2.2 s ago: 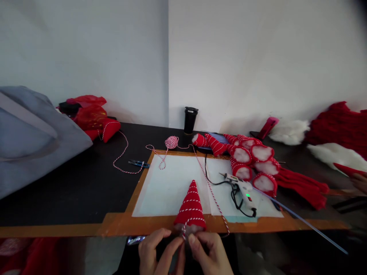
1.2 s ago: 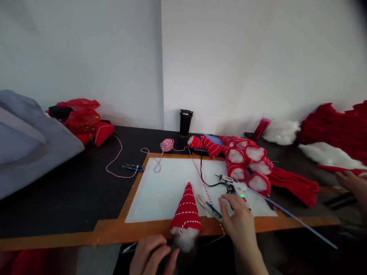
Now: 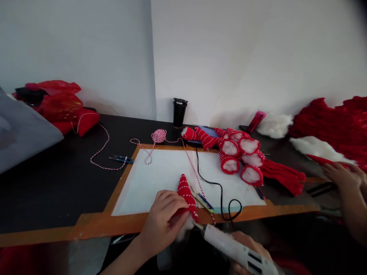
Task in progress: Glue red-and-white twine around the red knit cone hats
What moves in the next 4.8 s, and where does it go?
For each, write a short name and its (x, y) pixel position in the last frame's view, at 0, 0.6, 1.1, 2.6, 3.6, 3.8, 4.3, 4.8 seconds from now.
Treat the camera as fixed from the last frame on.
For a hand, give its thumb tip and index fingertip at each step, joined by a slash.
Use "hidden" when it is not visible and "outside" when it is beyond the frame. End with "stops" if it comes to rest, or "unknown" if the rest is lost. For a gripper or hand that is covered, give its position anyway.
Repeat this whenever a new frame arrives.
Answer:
white hot glue gun: (238, 251) (238, 241) (239, 234) (246, 194) stops
left hand: (185, 208)/(190, 211) (187, 206)/(193, 208) (186, 205)/(192, 206) (187, 204)/(191, 206) (184, 213)/(189, 209) (183, 213)/(188, 208) (186, 218)/(193, 213) (185, 218)/(190, 213)

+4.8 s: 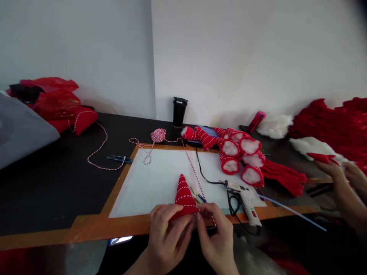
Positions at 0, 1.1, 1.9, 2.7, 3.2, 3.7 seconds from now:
red cone hat wrapped in twine: (185, 199) (185, 196) (180, 200) (199, 202) (222, 210) (222, 211)
left hand: (185, 221)/(190, 216) (185, 211)/(190, 206) (174, 219)/(172, 213) (161, 233)/(165, 206) (176, 220)/(179, 202) (196, 207)/(204, 194)
right hand: (200, 215)/(197, 212) (200, 218)/(198, 209) (195, 229)/(192, 216) (209, 217)/(232, 201) (224, 188)/(226, 171) (218, 186)/(217, 167)

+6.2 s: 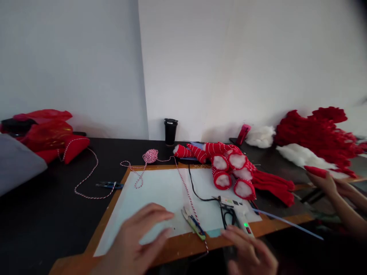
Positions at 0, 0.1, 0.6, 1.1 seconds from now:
left hand: (166, 224)/(173, 214) (184, 238)/(192, 231) (189, 234)/(196, 235) (183, 227)/(190, 226)
right hand: (235, 262)/(250, 245) (216, 261)/(230, 247) (205, 253)/(195, 236) (197, 257)/(197, 239)

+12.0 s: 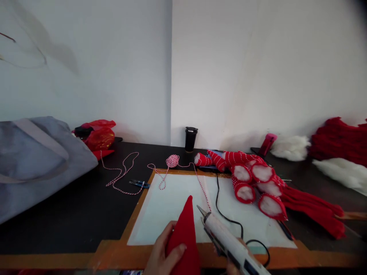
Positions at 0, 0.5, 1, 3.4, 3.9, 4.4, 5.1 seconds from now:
plain red knit cone hat: (185, 238) (182, 233) (174, 235) hidden hidden (181, 262) (181, 254)
white hot glue gun: hidden hidden (256, 223) (265, 249) stops
red-and-white twine: (204, 193) (204, 193) (204, 193) outside (207, 216) (211, 207) (198, 218)
left hand: (184, 238)/(180, 226) (186, 240)/(177, 226) (180, 239)/(169, 225) unknown

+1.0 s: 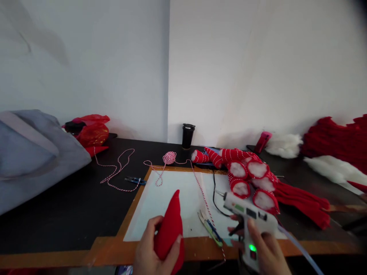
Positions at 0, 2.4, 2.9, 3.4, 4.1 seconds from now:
plain red knit cone hat: (171, 231) hidden hidden (177, 257) (177, 250)
white hot glue gun: (251, 218) (260, 242) stops
red-and-white twine: (204, 197) outside (204, 212) (209, 203) (196, 214)
right hand: (246, 219)/(242, 224) outside (214, 199)/(207, 206) (220, 199)/(222, 211) (208, 208)/(208, 216)

